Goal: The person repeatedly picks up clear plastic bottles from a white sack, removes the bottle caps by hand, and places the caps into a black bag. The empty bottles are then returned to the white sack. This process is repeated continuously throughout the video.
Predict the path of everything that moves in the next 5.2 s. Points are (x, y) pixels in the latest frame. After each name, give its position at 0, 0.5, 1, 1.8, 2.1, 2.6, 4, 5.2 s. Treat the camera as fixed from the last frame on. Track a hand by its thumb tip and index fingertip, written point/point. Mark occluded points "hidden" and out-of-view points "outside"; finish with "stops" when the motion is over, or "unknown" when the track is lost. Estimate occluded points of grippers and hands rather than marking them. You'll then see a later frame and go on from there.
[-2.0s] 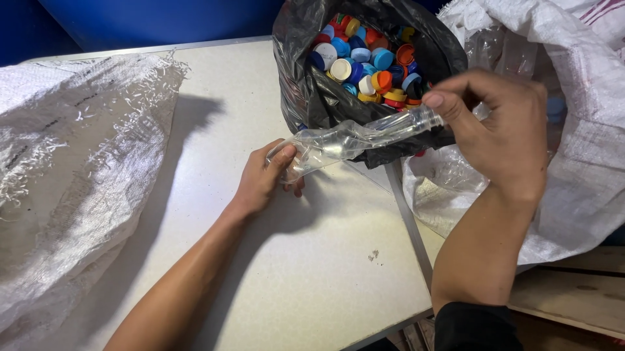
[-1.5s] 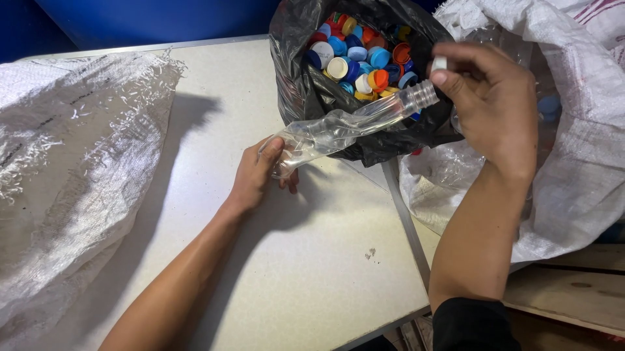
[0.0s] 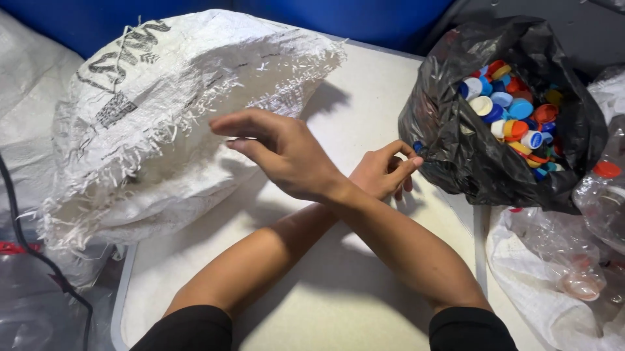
square clear bottle with white cap: hidden outside outside outside (505, 175) (466, 160) (486, 163) (217, 137)
left hand: (422, 162)/(414, 165) (424, 173)/(422, 176) (426, 174)/(422, 175) (424, 176)/(419, 163) (433, 197)/(411, 117) (424, 180)/(401, 144) (402, 156)/(401, 150) (418, 167)/(411, 172)
right hand: (237, 144)/(216, 124) (519, 210)/(521, 183) outside outside outside/(616, 155) (537, 136)/(549, 183) (524, 185)/(531, 156) (242, 182)/(227, 148)

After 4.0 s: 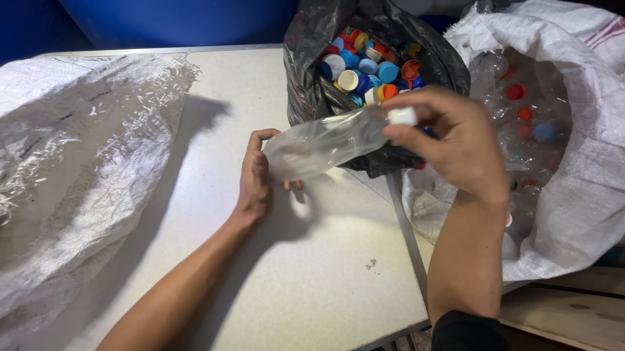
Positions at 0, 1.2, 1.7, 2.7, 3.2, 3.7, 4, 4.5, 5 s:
square clear bottle with white cap: (334, 140) (8, 218) hidden hidden hidden hidden hidden hidden hidden
crumpled clear bottle: (471, 142) (471, 142) hidden hidden (486, 145) (320, 132) (313, 144) (310, 147) (299, 137)
orange-red bottle cap: (469, 112) (469, 112) hidden hidden (482, 117) (396, 108) (372, 127) (366, 139) (358, 117)
left hand: (269, 156)/(282, 145) (302, 157)/(301, 162) (305, 161)/(302, 164) (324, 167)/(323, 169) (319, 168)/(318, 175) (310, 170)/(297, 141) (318, 175)/(258, 120) (282, 147)/(291, 147) (270, 143)/(286, 142)
right hand: (381, 147)/(378, 119) (106, 243)/(70, 213) (45, 173)/(57, 187) (442, 150)/(443, 128) (472, 137)/(479, 108) (398, 116)/(402, 107) (363, 105)/(389, 137) (361, 123)/(368, 124) (350, 122)/(367, 121)

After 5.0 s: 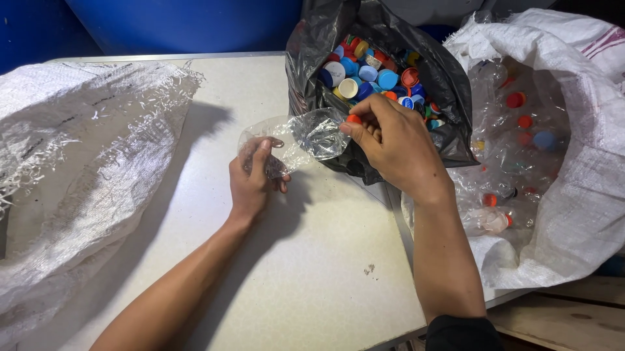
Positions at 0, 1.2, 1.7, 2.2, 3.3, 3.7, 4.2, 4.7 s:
crumpled clear bottle: (296, 139) (280, 109) hidden hidden hidden hidden hidden hidden
small clear bottle with yellow neck ring: hidden hidden hidden hidden hidden (517, 103) (381, 128) (327, 152)
yellow bottle cap: (478, 145) hidden hidden hidden hidden hidden (468, 125) hidden
left hand: (267, 144)/(283, 145) (254, 139)/(292, 155) (299, 151)/(301, 165) (305, 155)/(309, 169) (303, 155)/(306, 172) (302, 154)/(308, 170) (310, 166)/(286, 130) (323, 194)/(287, 134)
right hand: (344, 125)/(362, 124) (339, 113)/(344, 95) (77, 187)/(49, 150) (418, 137)/(423, 116) (486, 147)/(507, 114) (533, 130)/(555, 116) (464, 123)/(481, 112) (373, 114)/(393, 146)

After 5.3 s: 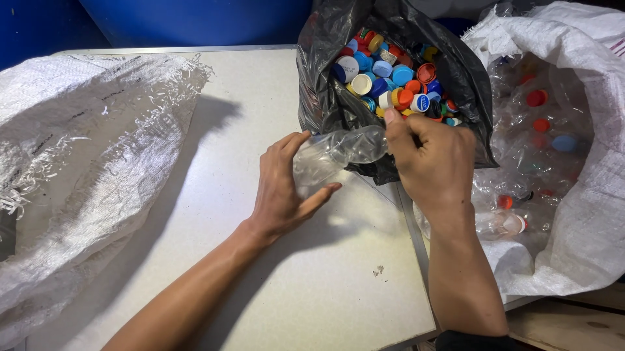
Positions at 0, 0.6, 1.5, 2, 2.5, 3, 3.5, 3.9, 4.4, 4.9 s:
small clear bottle with yellow neck ring: (339, 154) (337, 162) (336, 159) (334, 152) (340, 161) (213, 108) hidden hidden hidden hidden
yellow bottle cap: hidden (373, 143) (372, 136) (428, 94) (393, 50) stops
left hand: (334, 183)/(304, 132) (324, 176)/(325, 152) (322, 171)/(326, 171) (317, 166)/(326, 169) (321, 174)/(326, 166) (299, 148)/(308, 151) (308, 162)/(311, 167) (312, 176)/(321, 169) (326, 166)/(330, 170) (324, 166)/(329, 170)
right hand: (387, 110)/(403, 146) (349, 134)/(382, 149) (353, 141)/(379, 137) (409, 123)/(413, 88) (354, 173)/(348, 136) (283, 133)/(287, 106) (57, 234)/(17, 199) (237, 204)/(224, 180) (526, 161)/(539, 144) (522, 134)/(543, 118)

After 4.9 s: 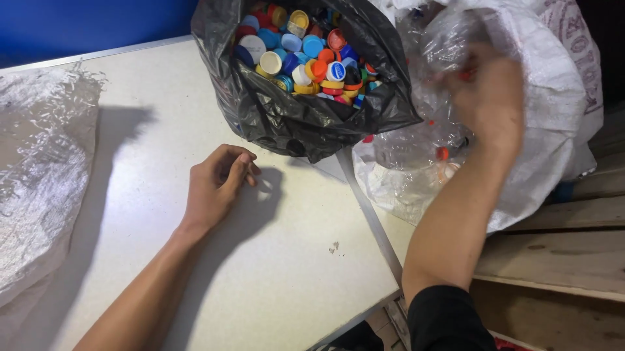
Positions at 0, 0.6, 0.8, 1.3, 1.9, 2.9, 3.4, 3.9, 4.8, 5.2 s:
small crumpled clear bottle: (444, 54) (252, 167) (249, 186) (258, 201) (261, 209) (211, 201) outside hidden hidden hidden
orange-red bottle cap: (467, 74) (264, 142) (261, 144) (256, 158) (256, 156) hidden hidden hidden hidden hidden
left hand: (247, 158)/(254, 161) (271, 202)/(199, 114) (261, 182)/(228, 129) (259, 183)/(251, 148) (263, 190)/(265, 168) (200, 144)/(238, 160) (219, 142)/(231, 142) (244, 151)/(244, 150) (248, 157)/(251, 155) (240, 157)/(248, 154)
right hand: (431, 89)/(446, 70) (241, 143)/(283, 143) (240, 135)/(272, 145) (237, 163)/(269, 156) (269, 168)/(241, 157) (246, 190)/(232, 157) (11, 220)/outside (97, 238)/(68, 210) (426, 135)/(420, 109) (348, 111)/(375, 84)

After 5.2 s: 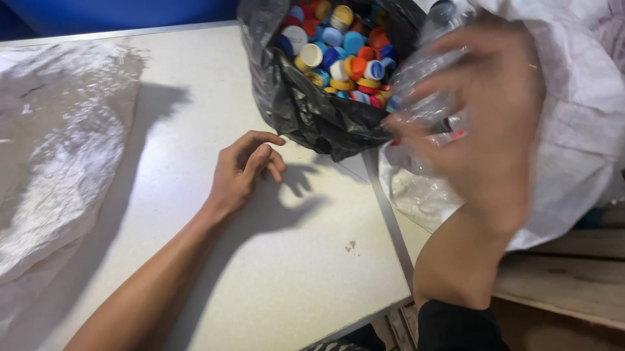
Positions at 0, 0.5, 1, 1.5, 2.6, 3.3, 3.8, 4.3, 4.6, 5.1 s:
crushed clear bottle with teal neck ring: (425, 73) (260, 183) (257, 193) (243, 197) (70, 151) hidden hidden hidden hidden hidden
black bottle cap: (443, 12) (385, 64) (337, 107) (296, 144) (348, 40) stops
clear bottle with white cap and orange ring: (440, 186) (440, 186) (440, 186) (440, 186) (440, 186) (440, 186) (440, 186) (443, 140) (297, 169) (261, 129)
left hand: (269, 145)/(275, 142) (258, 149)/(272, 141) (271, 172)/(281, 159) (256, 164)/(282, 165) (253, 129)/(276, 132) (266, 135)/(285, 140) (265, 135)/(284, 140) (268, 134)/(287, 137) (249, 157)/(297, 137) (224, 130)/(240, 132)
right hand: (390, 107)/(423, 81) (259, 228)/(245, 212) (270, 143)/(285, 141) (309, 156)/(285, 162) (164, 130)/(155, 103) (53, 219)/(15, 208) (443, 196)/(442, 165) (447, 169)/(458, 152) (308, 191)/(312, 152) (300, 117)/(307, 112)

